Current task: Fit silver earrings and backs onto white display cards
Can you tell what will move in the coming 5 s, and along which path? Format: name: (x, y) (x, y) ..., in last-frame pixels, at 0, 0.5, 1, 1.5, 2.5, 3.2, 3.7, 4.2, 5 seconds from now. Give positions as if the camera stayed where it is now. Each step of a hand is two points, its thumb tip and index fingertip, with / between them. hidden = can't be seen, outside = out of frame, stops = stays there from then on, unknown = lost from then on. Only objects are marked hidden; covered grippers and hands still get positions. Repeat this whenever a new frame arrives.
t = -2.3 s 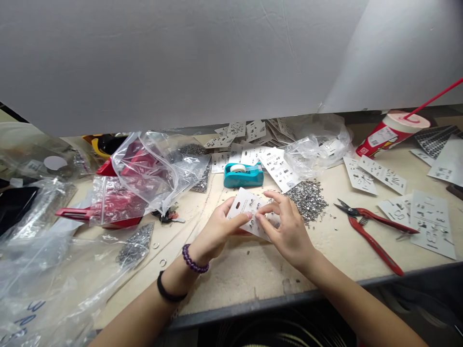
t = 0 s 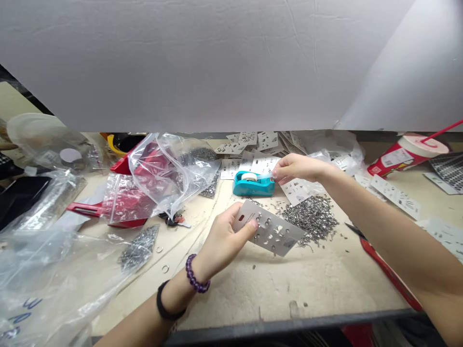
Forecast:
white earring display card: (268, 227) (267, 228) (268, 228) (257, 210) (265, 240) (263, 242) (263, 242) (264, 244) (263, 234)
left hand: (258, 220)/(257, 217) (259, 220)/(258, 215) (259, 219)/(257, 211) (245, 204)/(242, 197) (266, 223)/(267, 215) (265, 225)/(263, 212) (265, 225)/(262, 212) (266, 227)/(263, 212) (260, 216)/(253, 203)
right hand: (271, 174)/(275, 178) (277, 176)/(276, 182) (275, 179)/(276, 187) (287, 187)/(287, 194) (295, 205)/(291, 201) (269, 223)/(272, 230) (269, 221)/(271, 229) (266, 222)/(274, 231) (275, 218)/(279, 234)

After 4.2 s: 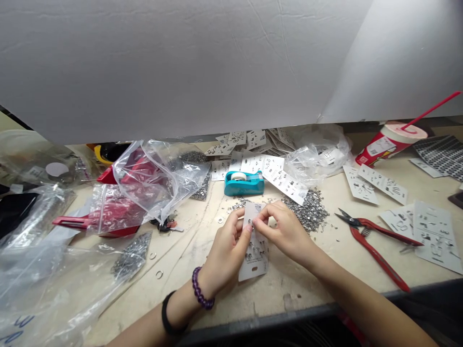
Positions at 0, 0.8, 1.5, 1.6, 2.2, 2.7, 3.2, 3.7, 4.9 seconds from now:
white earring display card: (254, 241) (252, 231) (250, 237) (250, 238) (249, 239) (253, 242) (250, 239) (249, 238) (265, 153)
left hand: (254, 225)/(253, 210) (248, 214)/(242, 202) (246, 214)/(239, 211) (248, 215)/(241, 210) (252, 222)/(237, 212) (239, 208)/(241, 210) (250, 219)/(244, 210) (253, 220)/(251, 219) (239, 226)/(248, 229)
right hand: (256, 219)/(264, 228) (264, 215)/(269, 230) (260, 222)/(267, 237) (261, 222)/(268, 237) (259, 227)/(270, 241) (259, 223)/(265, 238) (261, 223)/(267, 239) (260, 227)/(268, 242) (283, 190)/(280, 180)

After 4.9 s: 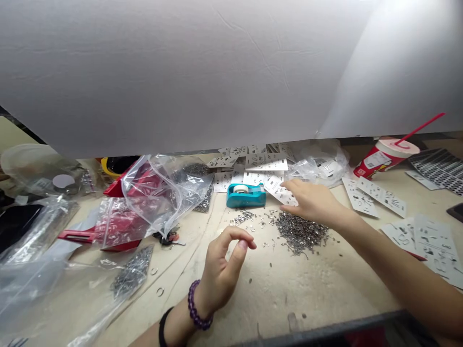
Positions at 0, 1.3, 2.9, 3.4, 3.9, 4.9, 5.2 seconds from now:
white earring display card: (381, 197) (377, 179) (200, 231) (208, 233) stops
white earring display card: (281, 191) (261, 175) stops
left hand: (244, 241)/(253, 244) (255, 241)/(260, 244) (227, 230)/(240, 217) (232, 232)/(246, 222) (232, 232)/(247, 223) (233, 235)/(245, 224) (235, 236)/(247, 224)
right hand: (284, 203)/(281, 192) (368, 189)/(376, 174) unknown

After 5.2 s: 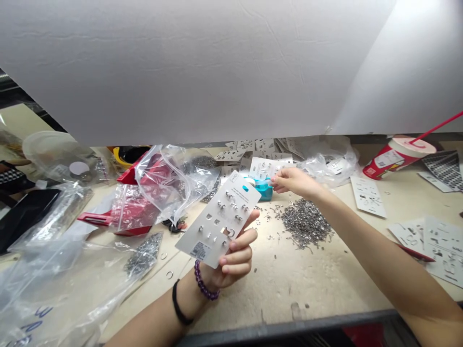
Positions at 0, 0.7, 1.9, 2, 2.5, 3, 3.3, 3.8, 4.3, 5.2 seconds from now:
white earring display card: (218, 219) (221, 219) (267, 203) (263, 201) (254, 195) (255, 196) (255, 196) (249, 192) (240, 194) (239, 203)
left hand: (243, 225)/(256, 214) (244, 225)/(257, 211) (264, 228)/(263, 213) (262, 223)/(257, 206) (257, 219)/(251, 204) (255, 219)/(253, 205) (255, 220)/(254, 207) (249, 214)/(246, 201) (244, 207)/(243, 200) (249, 214)/(243, 201)
right hand: (269, 179)/(274, 185) (273, 183)/(273, 188) (291, 181)/(288, 174) (294, 181)/(290, 177) (258, 213)/(258, 218) (258, 212)/(259, 219) (256, 213)/(259, 220) (258, 209)/(279, 221) (254, 218)/(262, 232) (263, 199)/(269, 214)

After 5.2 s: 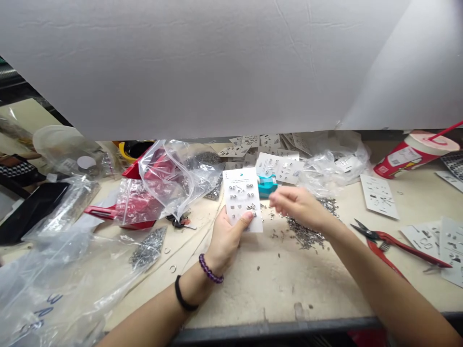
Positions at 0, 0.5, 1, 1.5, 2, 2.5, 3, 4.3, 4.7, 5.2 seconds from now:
white earring display card: (242, 200) (237, 194) (239, 195) (244, 197) (247, 200) (266, 210) (269, 217) (267, 230) (264, 241) (257, 245)
left hand: (252, 211)/(247, 198) (247, 203)/(239, 190) (249, 205)/(243, 191) (253, 209)/(247, 196) (256, 211)/(250, 200) (268, 226)/(258, 214) (271, 231)/(260, 228) (264, 240)/(265, 225) (256, 251)/(254, 240) (252, 254)/(248, 243)
right hand: (267, 196)/(273, 211) (267, 179)/(269, 184) (276, 176)/(278, 181) (277, 178)/(280, 183) (281, 186)/(280, 190) (320, 197)/(333, 162) (277, 203)/(278, 168) (286, 212)/(276, 215) (280, 224)/(270, 218) (274, 236)/(269, 237)

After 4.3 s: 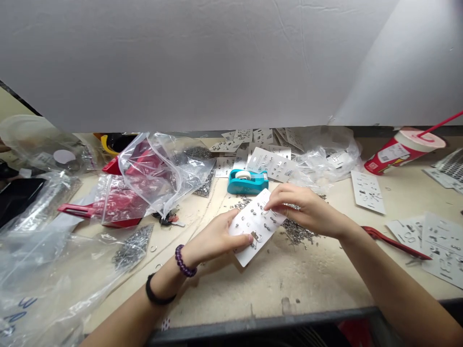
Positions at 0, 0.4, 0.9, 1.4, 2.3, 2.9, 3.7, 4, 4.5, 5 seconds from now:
white earring display card: (255, 227) (252, 238) (246, 242) (248, 244) (249, 246) (249, 245) (256, 234) (256, 234) (241, 198) (255, 220)
left hand: (253, 238)/(255, 222) (244, 249)/(243, 238) (240, 252)/(237, 241) (244, 254)/(240, 240) (259, 239)/(236, 238) (259, 239)/(238, 238) (260, 233)/(240, 241) (261, 231)/(252, 238) (238, 199)/(241, 191) (252, 215)/(256, 210)
right hand: (274, 209)/(264, 212) (269, 221)/(259, 216) (263, 233)/(259, 234) (264, 235)/(260, 237) (265, 236)/(265, 234) (267, 226)/(268, 221) (261, 232)/(265, 230) (262, 227)/(262, 222) (274, 212)/(269, 211) (272, 205)/(275, 188)

